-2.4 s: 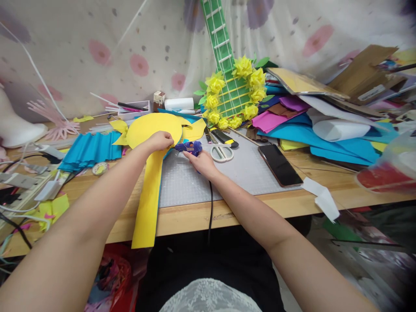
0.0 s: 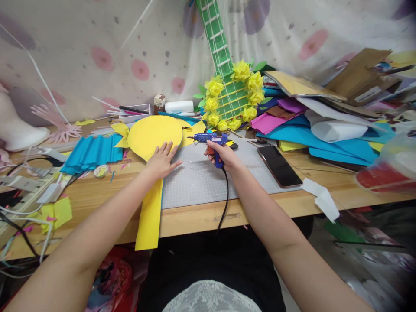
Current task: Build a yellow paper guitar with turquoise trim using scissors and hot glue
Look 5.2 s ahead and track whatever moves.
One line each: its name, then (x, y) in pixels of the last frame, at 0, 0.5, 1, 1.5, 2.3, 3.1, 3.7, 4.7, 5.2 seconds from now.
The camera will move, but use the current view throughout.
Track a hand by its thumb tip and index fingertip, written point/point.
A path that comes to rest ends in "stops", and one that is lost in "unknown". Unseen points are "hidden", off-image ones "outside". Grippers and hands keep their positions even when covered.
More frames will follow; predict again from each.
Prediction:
yellow paper guitar with turquoise trim: (155, 145) (154, 146) (154, 147) (155, 146) (155, 145) (152, 149) (152, 150) stops
blue hot glue gun: (213, 140) (213, 139) (212, 141) (207, 146) (201, 150) (200, 149) (183, 147) (189, 150) (173, 148)
left hand: (181, 162)/(177, 146) (176, 159)/(176, 144) (178, 161)/(178, 148) (157, 152)/(159, 145) (165, 158)/(160, 148) (164, 168)/(148, 157) (157, 167)/(151, 159) (145, 161)/(149, 163) (149, 164)/(151, 161)
right hand: (207, 141)/(207, 151) (207, 140)/(208, 150) (206, 142)/(207, 151) (200, 148)/(202, 155) (194, 153)/(197, 160) (192, 153)/(194, 160) (174, 153)/(179, 160) (180, 156)/(188, 167) (164, 157)/(175, 166)

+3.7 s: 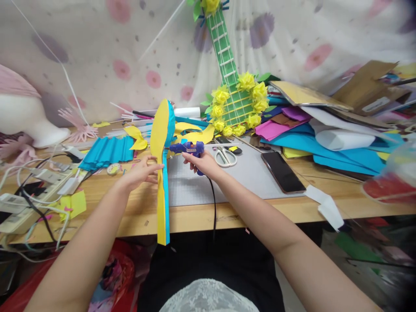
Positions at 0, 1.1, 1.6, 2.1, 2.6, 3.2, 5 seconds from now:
blue hot glue gun: (190, 148) (195, 151) (177, 149) (175, 150) (178, 141) (178, 137) (174, 157)
left hand: (166, 166)/(160, 159) (154, 161)/(158, 162) (158, 163)/(160, 160) (159, 163)/(162, 162) stops
right hand: (181, 153)/(185, 161) (188, 156)/(194, 167) (174, 156)/(183, 165) (172, 156)/(183, 164) (175, 149)/(185, 155) (175, 146)/(179, 142) (171, 169)/(187, 170)

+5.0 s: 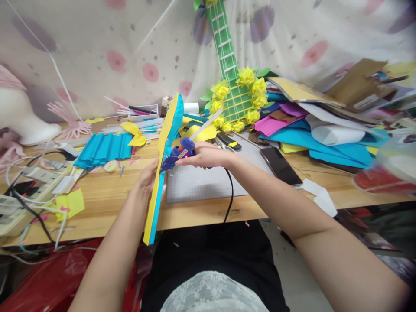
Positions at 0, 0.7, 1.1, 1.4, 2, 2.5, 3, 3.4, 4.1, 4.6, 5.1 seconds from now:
yellow paper guitar with turquoise trim: (164, 148) (164, 148) (164, 148) (163, 148) (150, 143) (152, 145) (158, 145) stops
blue hot glue gun: (181, 153) (178, 163) (185, 152) (216, 137) (252, 139) (251, 142) stops
right hand: (175, 164)/(191, 166) (173, 177)/(192, 175) (182, 161)/(191, 169) (211, 142)/(211, 150) (242, 141)/(247, 145) (246, 149)/(259, 147) (158, 148)/(172, 147) (156, 148)/(169, 149) (158, 149)/(169, 153) (160, 143)/(171, 148) (162, 136)/(172, 145)

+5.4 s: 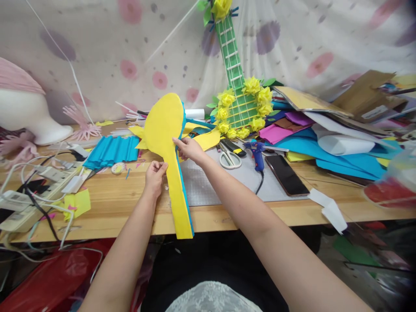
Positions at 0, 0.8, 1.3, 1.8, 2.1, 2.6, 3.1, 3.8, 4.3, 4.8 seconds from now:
yellow paper guitar with turquoise trim: (167, 151) (163, 148) (163, 148) (162, 148) (160, 145) (161, 146) (153, 146) (147, 144) (143, 146) (141, 142)
left hand: (169, 164)/(157, 169) (165, 158)/(154, 165) (164, 158)/(154, 166) (161, 158)/(153, 166) (160, 158)/(151, 165) (158, 157)/(152, 164) (155, 155)/(147, 165) (155, 157)/(145, 164) (151, 156)/(142, 165) (165, 160)/(162, 157)
right hand: (170, 139)/(178, 149) (164, 152)/(173, 155) (166, 160)/(174, 158) (167, 167)/(172, 163) (167, 171)/(169, 165) (166, 171)/(170, 167) (172, 172)/(168, 170) (167, 166)/(168, 168) (170, 170)/(170, 172) (175, 164)/(176, 165)

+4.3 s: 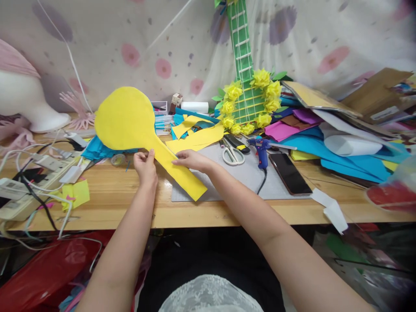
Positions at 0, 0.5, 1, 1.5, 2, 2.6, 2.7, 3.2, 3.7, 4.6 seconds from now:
yellow paper guitar with turquoise trim: (145, 138) (142, 133) (146, 129) (130, 121) (116, 127) (119, 123) (119, 123) (121, 127) stops
white-handled scissors: (231, 153) (231, 153) (231, 153) (231, 153) (231, 153) (229, 153) (228, 153) (226, 161) (218, 160) (209, 167)
left hand: (153, 148)/(143, 157) (168, 153)/(164, 150) (181, 161)/(176, 155) (175, 158)/(166, 152) (179, 162)/(175, 157) (180, 163)/(177, 158) (179, 162)/(176, 157) (178, 159)/(175, 154) stops
right hand: (172, 164)/(172, 165) (178, 158)/(178, 159) (183, 156)/(183, 158) (186, 165)/(183, 160) (191, 158)/(192, 156) (227, 159)/(237, 154) (226, 158)/(237, 156) (231, 168)/(228, 164) (211, 168)/(217, 161) (206, 175)/(213, 167)

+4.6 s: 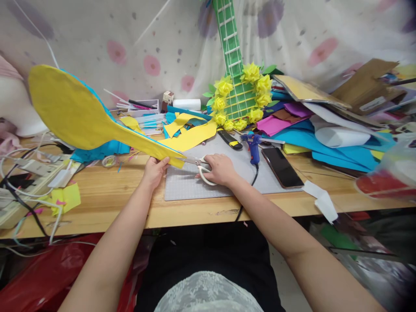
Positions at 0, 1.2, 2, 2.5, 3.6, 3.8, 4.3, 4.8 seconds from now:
white-handled scissors: (200, 165) (201, 165) (202, 165) (202, 165) (201, 163) (196, 161) (192, 160) (193, 160)
right hand: (198, 172)/(206, 165) (200, 170)/(208, 164) (201, 168)/(209, 165) (201, 168)/(209, 165) (200, 168)/(208, 163) (196, 167)/(204, 161) (191, 165)/(201, 160) (192, 165)/(201, 160)

